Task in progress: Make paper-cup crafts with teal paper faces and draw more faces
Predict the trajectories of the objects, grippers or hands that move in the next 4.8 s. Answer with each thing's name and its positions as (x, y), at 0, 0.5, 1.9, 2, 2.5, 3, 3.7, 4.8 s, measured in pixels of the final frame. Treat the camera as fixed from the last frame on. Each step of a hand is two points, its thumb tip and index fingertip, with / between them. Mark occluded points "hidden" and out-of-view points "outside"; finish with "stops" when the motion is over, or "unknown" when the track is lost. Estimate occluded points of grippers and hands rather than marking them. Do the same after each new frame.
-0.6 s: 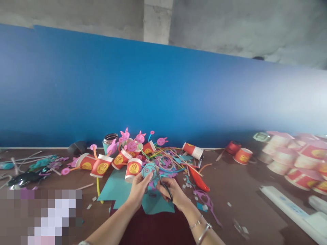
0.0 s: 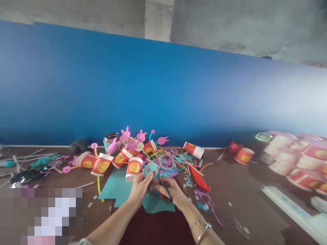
left hand: (155, 172)/(157, 177) (155, 172)/(156, 179) (154, 171)/(151, 179) (155, 172)/(152, 179) (153, 172)/(149, 179) (154, 172)/(150, 180) (153, 171)/(152, 178) (154, 172)/(150, 180)
right hand: (155, 187)/(157, 189) (155, 186)/(159, 190) (155, 186)/(159, 183) (156, 185)/(160, 178) stops

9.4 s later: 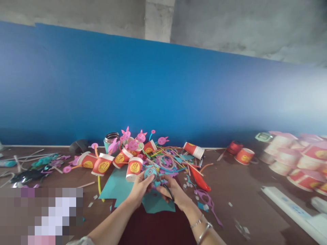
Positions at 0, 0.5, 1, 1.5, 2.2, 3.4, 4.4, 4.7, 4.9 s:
black-handled scissors: (165, 185) (164, 185) (165, 185) (165, 185) (167, 178) (164, 182) stops
right hand: (156, 187)/(158, 182) (156, 188)/(158, 182) (156, 188)/(159, 182) (157, 188)/(158, 183) (160, 178)/(161, 179) (157, 185)/(158, 187) (158, 185)/(161, 189) stops

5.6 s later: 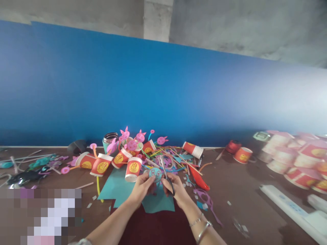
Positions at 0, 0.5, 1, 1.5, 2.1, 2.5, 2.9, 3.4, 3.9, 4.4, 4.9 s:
teal paper face cutout: (155, 175) (157, 175) (158, 174) (157, 173) (153, 178) (154, 195) (154, 195) (154, 195) (154, 195) hidden hidden
red paper cup with straw arms: (133, 169) (133, 169) (133, 169) (133, 169) (133, 169) (133, 169) (133, 169) (134, 166) (142, 173) (156, 188) (152, 198)
left hand: (157, 175)/(156, 183) (156, 176)/(154, 182) (156, 175)/(153, 180) (153, 172)/(152, 178) (150, 177)/(149, 182) (149, 184)/(149, 189) (145, 184)/(150, 178) (136, 173)/(130, 162) (145, 178)/(133, 163) (153, 197)/(154, 176) (147, 182)/(150, 182)
right hand: (160, 179)/(165, 185) (163, 177)/(166, 182) (165, 175)/(166, 181) (165, 174)/(166, 178) (162, 176)/(163, 170) (158, 186)/(159, 179) (164, 180)/(163, 173) (169, 182)/(172, 179) (171, 176)/(172, 175) (161, 178)/(161, 183) (157, 181)/(155, 186)

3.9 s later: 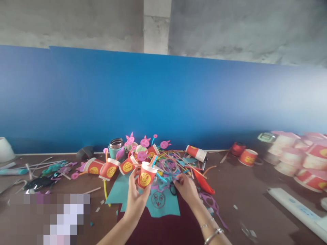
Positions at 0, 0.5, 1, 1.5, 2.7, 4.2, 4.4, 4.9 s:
teal paper face cutout: (158, 200) hidden hidden hidden (158, 198) (155, 180) (152, 175) (156, 177)
red paper cup with straw arms: (146, 177) (161, 192) (157, 202) (158, 205) (131, 194) stops
small white tape roll: (153, 180) (153, 180) (153, 180) (153, 180) (153, 180) hidden (164, 171) (165, 175)
left hand: (149, 182)/(138, 168) (158, 201)/(158, 181) (152, 186)/(155, 186) (159, 197)/(158, 183) (128, 182)/(112, 171) (156, 181)/(157, 175) (156, 182)/(157, 172) (160, 185)/(164, 175)
right hand: (175, 180)/(176, 180) (165, 181)/(165, 187) (161, 185)/(159, 190) (161, 185)/(160, 191) (162, 194)/(161, 192) unknown

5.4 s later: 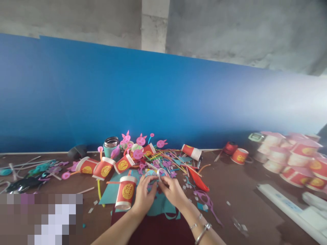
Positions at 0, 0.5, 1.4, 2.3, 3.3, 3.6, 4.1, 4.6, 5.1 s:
small white tape roll: (161, 175) (160, 177) (161, 181) (164, 182) (162, 168) hidden hidden hidden hidden
left hand: (155, 182)/(159, 179) (156, 182)/(159, 177) (155, 182)/(158, 181) (155, 182)/(157, 174) (155, 180)/(154, 172) (155, 181)/(157, 177) (155, 181)/(157, 182) stops
right hand: (158, 183)/(155, 185) (160, 181)/(158, 186) (162, 185)/(160, 189) (170, 182)/(167, 186) (164, 177)/(161, 177) (162, 181)/(157, 182) (162, 181)/(158, 184) (162, 182)/(158, 184) (162, 178)/(160, 183)

